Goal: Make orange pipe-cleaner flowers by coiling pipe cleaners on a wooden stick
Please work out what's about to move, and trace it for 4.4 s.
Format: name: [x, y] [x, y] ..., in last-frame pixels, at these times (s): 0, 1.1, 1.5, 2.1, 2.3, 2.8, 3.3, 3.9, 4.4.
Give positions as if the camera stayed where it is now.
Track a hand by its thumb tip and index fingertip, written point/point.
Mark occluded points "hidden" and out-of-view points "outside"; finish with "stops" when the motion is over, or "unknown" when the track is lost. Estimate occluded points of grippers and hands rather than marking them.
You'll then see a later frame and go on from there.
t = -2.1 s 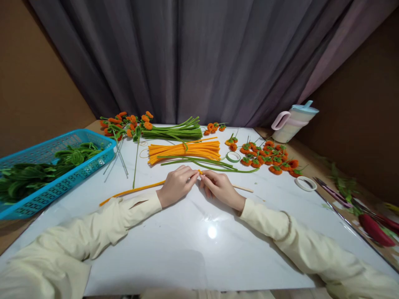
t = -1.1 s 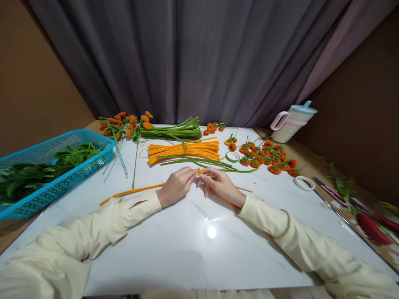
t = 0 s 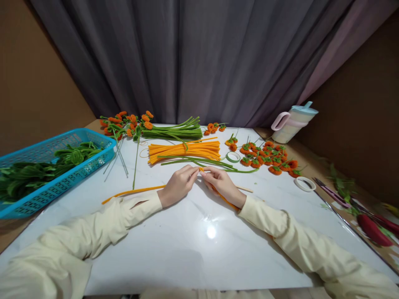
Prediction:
orange pipe cleaner: [229, 203] [213, 192] [212, 191] hidden hidden hidden hidden hidden hidden
right hand: [201, 172]/[197, 172] [201, 174]/[199, 175] [201, 174]/[199, 177] [202, 175]/[200, 179] [203, 175]/[200, 178] [204, 174]/[199, 178] [204, 177]/[201, 180] [207, 180]/[201, 176] [206, 180]/[200, 172]

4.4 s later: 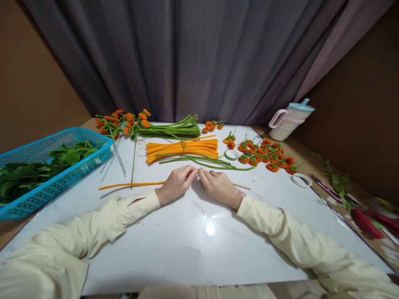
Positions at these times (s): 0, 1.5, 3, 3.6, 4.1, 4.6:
orange pipe cleaner: [148, 184] [139, 189] [145, 186] stops

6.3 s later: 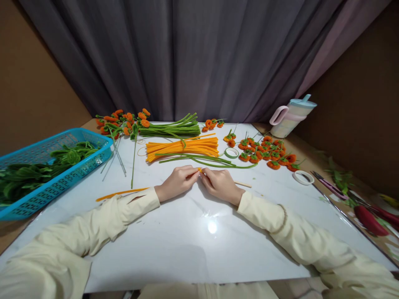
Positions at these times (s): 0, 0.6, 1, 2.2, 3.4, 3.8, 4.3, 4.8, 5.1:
left hand: [198, 173]/[197, 181] [198, 174]/[195, 183] [196, 172]/[196, 178] [202, 172]/[196, 175] [201, 171]/[193, 178] [196, 171]/[199, 171] [196, 175]/[198, 173] [193, 177]/[198, 171] [193, 177]/[198, 170]
right hand: [203, 176]/[204, 178] [202, 178]/[203, 181] [204, 175]/[204, 179] [203, 176]/[203, 179] [203, 177]/[203, 180] [202, 174]/[201, 177] [201, 174]/[199, 170] [202, 174]/[201, 174] [202, 174]/[201, 173]

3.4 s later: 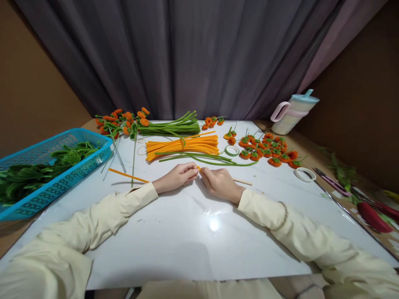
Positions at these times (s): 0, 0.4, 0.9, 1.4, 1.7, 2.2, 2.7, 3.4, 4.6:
left hand: [201, 170]/[193, 176] [196, 170]/[199, 169] [195, 173]/[198, 172] [193, 175]/[198, 169] [192, 176]/[198, 168] [196, 174]/[197, 170] [190, 176]/[197, 168] [192, 175]/[198, 169] [186, 178]/[195, 173]
right hand: [203, 176]/[203, 178] [202, 173]/[201, 175] [201, 172]/[199, 168] [202, 172]/[201, 173] [202, 172]/[201, 171] [202, 174]/[201, 175] stops

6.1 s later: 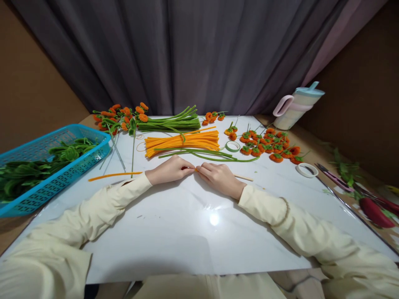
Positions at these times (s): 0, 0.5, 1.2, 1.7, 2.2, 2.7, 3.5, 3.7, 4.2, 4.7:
orange pipe cleaner: [140, 173] [141, 172] [138, 165] [136, 162] [146, 149] [147, 160] [148, 161] [145, 165] [155, 163] [154, 164]
left hand: [195, 170]/[195, 176] [196, 170]/[195, 177] [190, 171]/[190, 173] [192, 170]/[191, 172] [186, 170]/[190, 173] [194, 173]/[188, 177] [195, 176]/[186, 180] [196, 177]/[187, 183] [196, 179]/[190, 182] [189, 178]/[191, 180]
right hand: [199, 173]/[199, 171] [201, 173]/[201, 174] [199, 173]/[201, 174] [199, 174]/[202, 176] [199, 176]/[202, 178] [201, 175]/[199, 172] [201, 175]/[198, 172] [201, 175]/[199, 173] [202, 178]/[206, 183] [201, 177]/[206, 183]

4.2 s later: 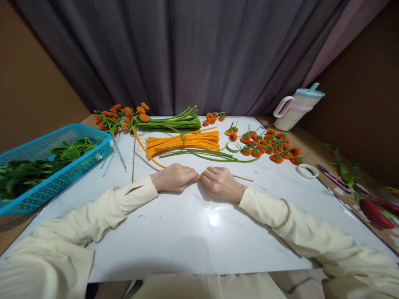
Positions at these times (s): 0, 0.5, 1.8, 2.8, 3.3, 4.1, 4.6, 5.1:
orange pipe cleaner: [156, 163] [155, 164] [149, 155] [150, 155] [156, 148] [154, 142] [150, 143] [148, 144]
left hand: [196, 179]/[191, 182] [190, 178]/[192, 180] [193, 177]/[194, 176] stops

